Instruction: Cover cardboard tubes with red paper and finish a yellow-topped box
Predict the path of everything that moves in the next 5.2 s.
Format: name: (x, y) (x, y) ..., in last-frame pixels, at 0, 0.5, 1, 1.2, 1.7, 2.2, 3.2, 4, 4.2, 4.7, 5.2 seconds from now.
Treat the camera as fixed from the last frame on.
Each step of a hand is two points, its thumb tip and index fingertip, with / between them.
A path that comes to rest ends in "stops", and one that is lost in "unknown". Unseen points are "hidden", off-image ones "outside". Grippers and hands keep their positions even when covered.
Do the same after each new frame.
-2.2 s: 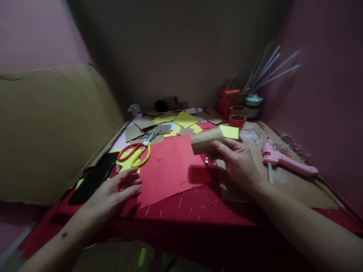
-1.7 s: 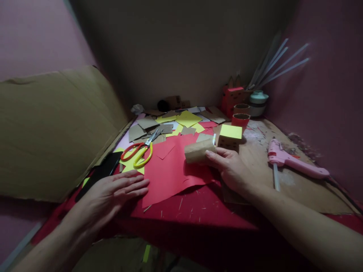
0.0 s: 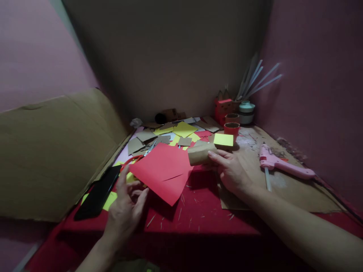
brown cardboard tube: (202, 154) (207, 150) (209, 145) (209, 144) (199, 154) (190, 167) stops
red paper sheet: (163, 171) (132, 133) (165, 159) (175, 166) (178, 173) (170, 166) (172, 162) stops
left hand: (149, 191)/(135, 169) (119, 166)/(121, 152) unknown
right hand: (209, 152)/(205, 153) (212, 148)/(209, 150) (216, 145)/(211, 144) (217, 144)/(210, 142) (207, 154)/(201, 154) (199, 169)/(194, 172) (196, 181)/(187, 176) (195, 182)/(187, 178) (195, 181)/(189, 180) (195, 179)/(189, 175) (195, 180)/(188, 177)

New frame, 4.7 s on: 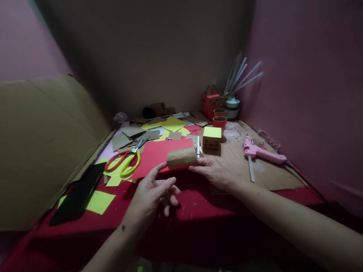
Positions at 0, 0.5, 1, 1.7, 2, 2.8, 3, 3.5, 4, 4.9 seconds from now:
brown cardboard tube: (182, 158) (181, 160) (184, 160) (174, 157) (177, 164) (184, 174) (184, 176) (183, 176) (181, 177) (186, 175)
red paper sheet: (162, 155) (164, 154) (157, 158) (160, 150) (158, 159) (164, 164) (165, 164) (169, 162) stops
left hand: (176, 175)/(168, 163) (181, 170)/(180, 170) (179, 176)/(180, 170) (172, 167)/(172, 167) (175, 176)/(174, 175) (180, 187)/(179, 186) (183, 191)/(182, 191) (180, 189)/(177, 189) (180, 192)/(177, 189) (183, 186)/(181, 183)
right hand: (187, 169)/(180, 166) (187, 170)/(179, 169) (191, 171)/(182, 170) (200, 154)/(199, 165) (189, 158)/(183, 155) (188, 159)/(187, 154) (187, 158)/(183, 155) (181, 160)/(174, 156) (185, 165)/(178, 156) (197, 177)/(191, 162)

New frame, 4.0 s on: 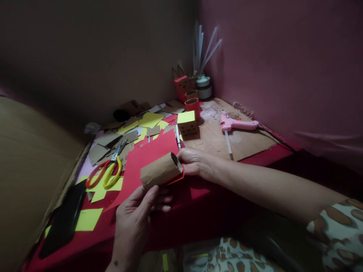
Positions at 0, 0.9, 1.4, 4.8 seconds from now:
brown cardboard tube: (161, 172) (165, 168) (165, 168) (179, 136)
red paper sheet: (143, 162) (145, 163) (143, 164) (131, 108)
scissors with red and yellow handles: (110, 165) (110, 165) (110, 165) (157, 198)
left hand: (160, 187)/(160, 185) (163, 180)/(163, 178) (162, 180)/(162, 179) (143, 213)/(148, 212)
right hand: (161, 159)/(152, 152) (176, 167)/(168, 154) (174, 171)/(162, 155) (184, 127)/(182, 124)

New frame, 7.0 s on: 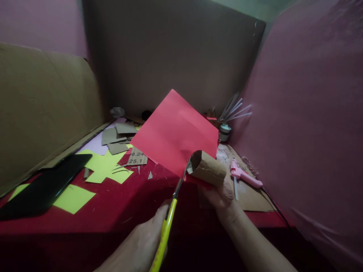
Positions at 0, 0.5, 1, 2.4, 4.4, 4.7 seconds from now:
brown cardboard tube: (207, 168) (206, 170) (205, 170) hidden (174, 168) (174, 168)
red paper sheet: (178, 133) (187, 153) (169, 156) hidden (167, 156) (168, 154)
scissors with red and yellow handles: (173, 206) (175, 205) (175, 206) hidden (125, 168) (125, 168)
left hand: (170, 213)/(176, 222) (175, 212)/(173, 226) (171, 206)/(172, 238) unknown

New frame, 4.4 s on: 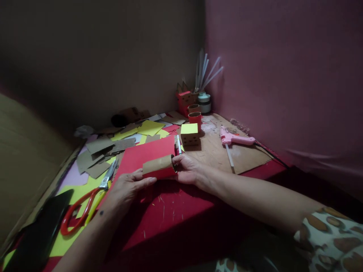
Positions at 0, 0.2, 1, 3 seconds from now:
brown cardboard tube: (158, 166) (159, 166) (159, 165) (168, 151)
red paper sheet: (145, 157) (145, 155) (142, 159) (136, 159)
left hand: (160, 178)/(160, 178) (159, 178)/(158, 177) (157, 176)/(145, 182) unknown

